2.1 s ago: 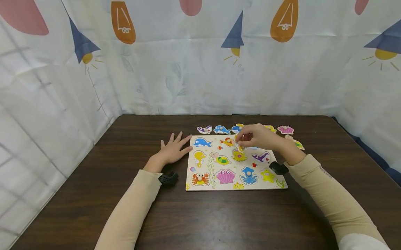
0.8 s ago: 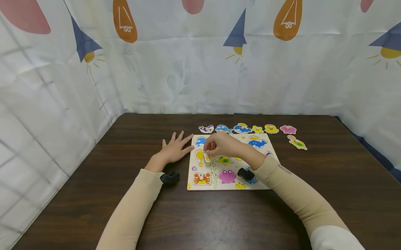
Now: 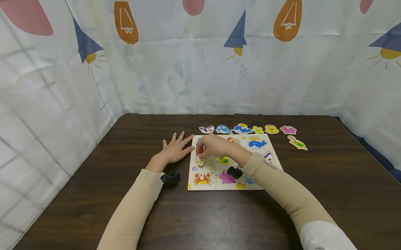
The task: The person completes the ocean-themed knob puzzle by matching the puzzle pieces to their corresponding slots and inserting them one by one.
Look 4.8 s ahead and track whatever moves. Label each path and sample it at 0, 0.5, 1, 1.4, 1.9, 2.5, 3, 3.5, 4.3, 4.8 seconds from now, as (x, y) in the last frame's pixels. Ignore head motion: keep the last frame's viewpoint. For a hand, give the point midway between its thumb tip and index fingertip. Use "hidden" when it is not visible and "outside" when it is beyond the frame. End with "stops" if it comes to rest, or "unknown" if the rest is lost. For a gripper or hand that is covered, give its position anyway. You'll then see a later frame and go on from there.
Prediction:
right hand: (192, 158) (192, 160) (192, 161) (192, 161) (192, 160) (193, 160) (199, 152) (222, 143) (283, 127) (295, 137)

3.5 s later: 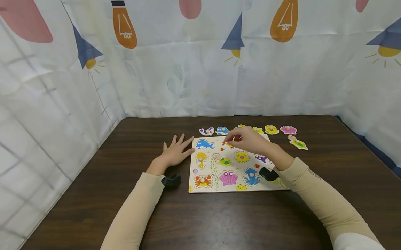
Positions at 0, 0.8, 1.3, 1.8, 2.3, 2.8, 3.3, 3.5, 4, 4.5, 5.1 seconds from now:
green and yellow turtle puzzle piece: (298, 144) (298, 144) (298, 144) (299, 143) (299, 142) (298, 141) (290, 139) (286, 140) (271, 143) (254, 145) (238, 150)
right hand: (222, 144) (282, 128) (295, 137) (293, 142) (294, 142) (293, 140) (284, 138) (279, 138) (264, 143) (248, 147) (232, 152)

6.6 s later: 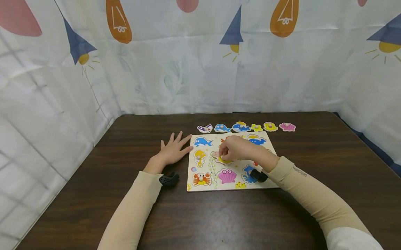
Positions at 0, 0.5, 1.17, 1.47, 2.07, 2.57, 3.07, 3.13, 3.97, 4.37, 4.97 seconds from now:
right hand: (215, 161) (215, 160) (214, 160) (214, 160) (222, 151) (244, 134) (262, 119) (263, 119) (266, 125) (266, 125) (268, 123)

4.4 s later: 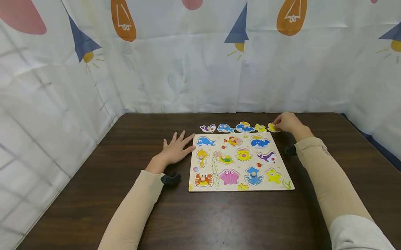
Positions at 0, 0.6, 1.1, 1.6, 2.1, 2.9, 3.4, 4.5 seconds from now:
round yellow pufferfish puzzle piece: (274, 127) (277, 124) (276, 128) (270, 134) (261, 143) (245, 154) stops
right hand: (270, 126) (273, 124) (270, 127) (263, 133) (254, 144) (238, 155) stops

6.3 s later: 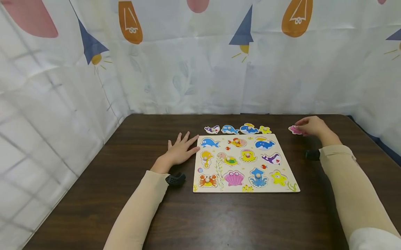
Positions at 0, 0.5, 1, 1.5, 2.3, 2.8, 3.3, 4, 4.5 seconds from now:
pink seashell puzzle piece: (296, 129) (297, 129) (297, 130) (295, 127) (280, 139) (267, 150) (256, 162) (248, 166) (238, 172)
right hand: (294, 127) (294, 129) (294, 129) (292, 126) (275, 138) (261, 150) (250, 163) (243, 168) (233, 174)

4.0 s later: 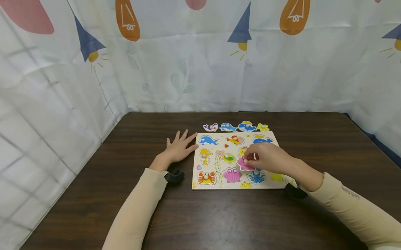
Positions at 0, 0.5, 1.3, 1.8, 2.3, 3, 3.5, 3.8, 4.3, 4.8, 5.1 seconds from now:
pink seashell puzzle piece: (246, 163) (237, 170) (233, 175) stops
right hand: (241, 166) (232, 171) (226, 177) (225, 178) (224, 178) (228, 173) (243, 142) (250, 125) (256, 119) (260, 125) (259, 126)

